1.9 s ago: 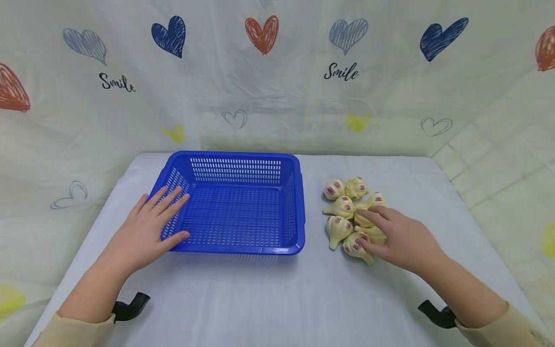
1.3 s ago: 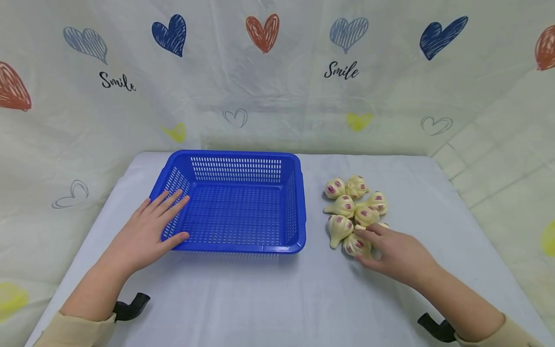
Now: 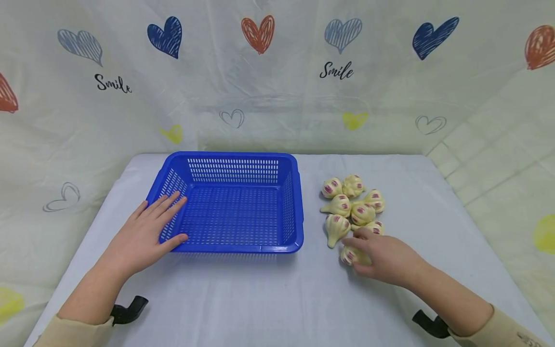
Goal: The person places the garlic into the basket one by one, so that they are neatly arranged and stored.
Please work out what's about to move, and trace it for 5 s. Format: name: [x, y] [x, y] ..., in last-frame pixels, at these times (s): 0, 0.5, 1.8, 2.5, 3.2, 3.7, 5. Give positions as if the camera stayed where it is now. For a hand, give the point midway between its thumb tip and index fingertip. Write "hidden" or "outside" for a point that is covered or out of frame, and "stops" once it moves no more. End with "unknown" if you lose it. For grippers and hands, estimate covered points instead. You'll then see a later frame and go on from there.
white garlic bulb: [350, 254] [353, 256] [350, 246] [350, 246] [348, 244] [349, 229] [279, 177]
right hand: [355, 256] [356, 259] [362, 243] [368, 238] [365, 240] [367, 223] [290, 168]

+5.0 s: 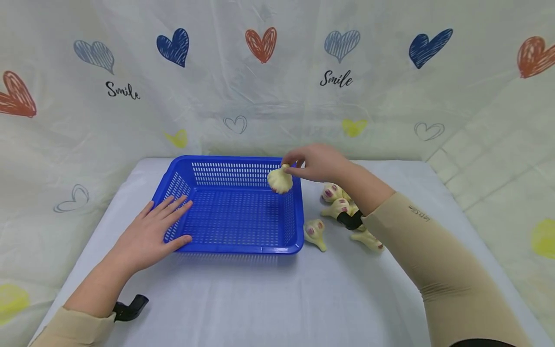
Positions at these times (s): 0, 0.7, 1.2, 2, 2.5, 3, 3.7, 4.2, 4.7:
white garlic bulb: [280, 180] [274, 190] stops
right hand: [291, 171] [281, 182] [281, 182] [282, 175] [305, 181] [326, 210] [317, 234] [316, 240] [320, 239]

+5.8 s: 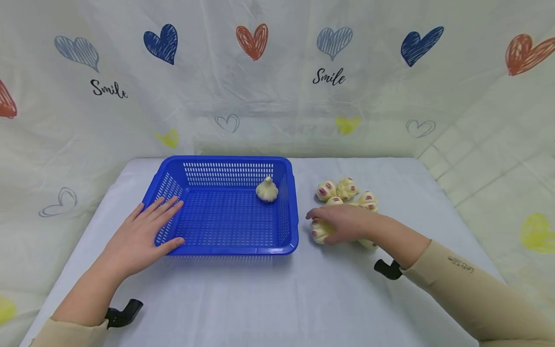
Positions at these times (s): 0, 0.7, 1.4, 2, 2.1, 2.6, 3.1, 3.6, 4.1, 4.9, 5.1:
white garlic bulb: [321, 230] [313, 231] [311, 232] [311, 234] [311, 234] [314, 233] [317, 212] [310, 191] [287, 185] [267, 206] [267, 210]
right hand: [323, 231] [319, 234] [319, 229] [313, 233] [313, 233] [321, 229] [326, 207] [323, 187] [298, 178] [273, 201] [272, 205]

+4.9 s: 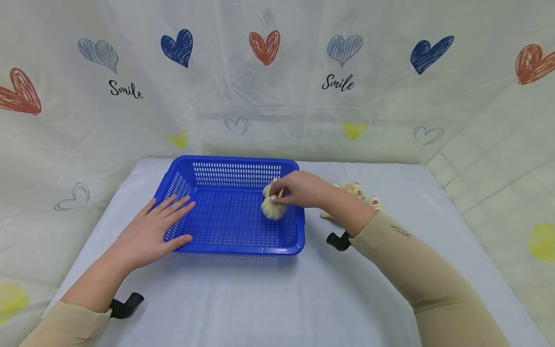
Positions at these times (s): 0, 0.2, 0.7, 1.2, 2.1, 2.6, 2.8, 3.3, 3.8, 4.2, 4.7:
right hand: [280, 202] [278, 206] [280, 206] [281, 203] [282, 201] [291, 191] [303, 189] [349, 208] [376, 231] [379, 241] [381, 246]

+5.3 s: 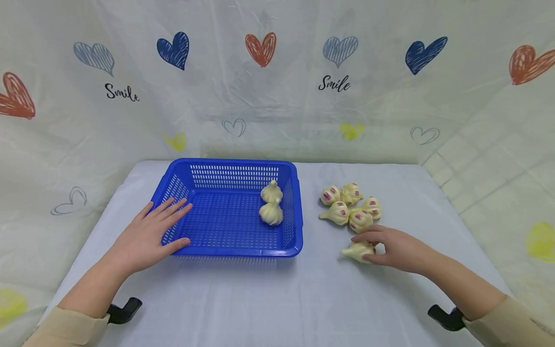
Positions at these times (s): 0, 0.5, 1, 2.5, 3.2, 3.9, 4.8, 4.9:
white garlic bulb: [360, 252] [331, 245] [331, 244] [331, 243] [332, 242] [332, 219] [288, 199] [283, 199]
right hand: [365, 251] [337, 245] [338, 243] [333, 230] [334, 232] [337, 209] [294, 186] [289, 187]

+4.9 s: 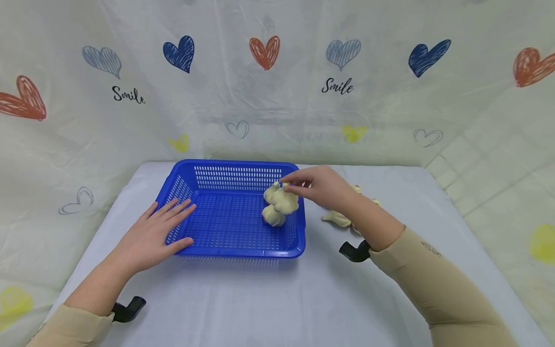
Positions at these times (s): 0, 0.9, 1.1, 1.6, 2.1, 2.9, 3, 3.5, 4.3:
white garlic bulb: [285, 200] [269, 232] [272, 237] stops
right hand: [291, 188] [274, 223] [275, 230] [278, 233] [276, 234] [277, 233] [278, 230] [295, 211] [353, 213]

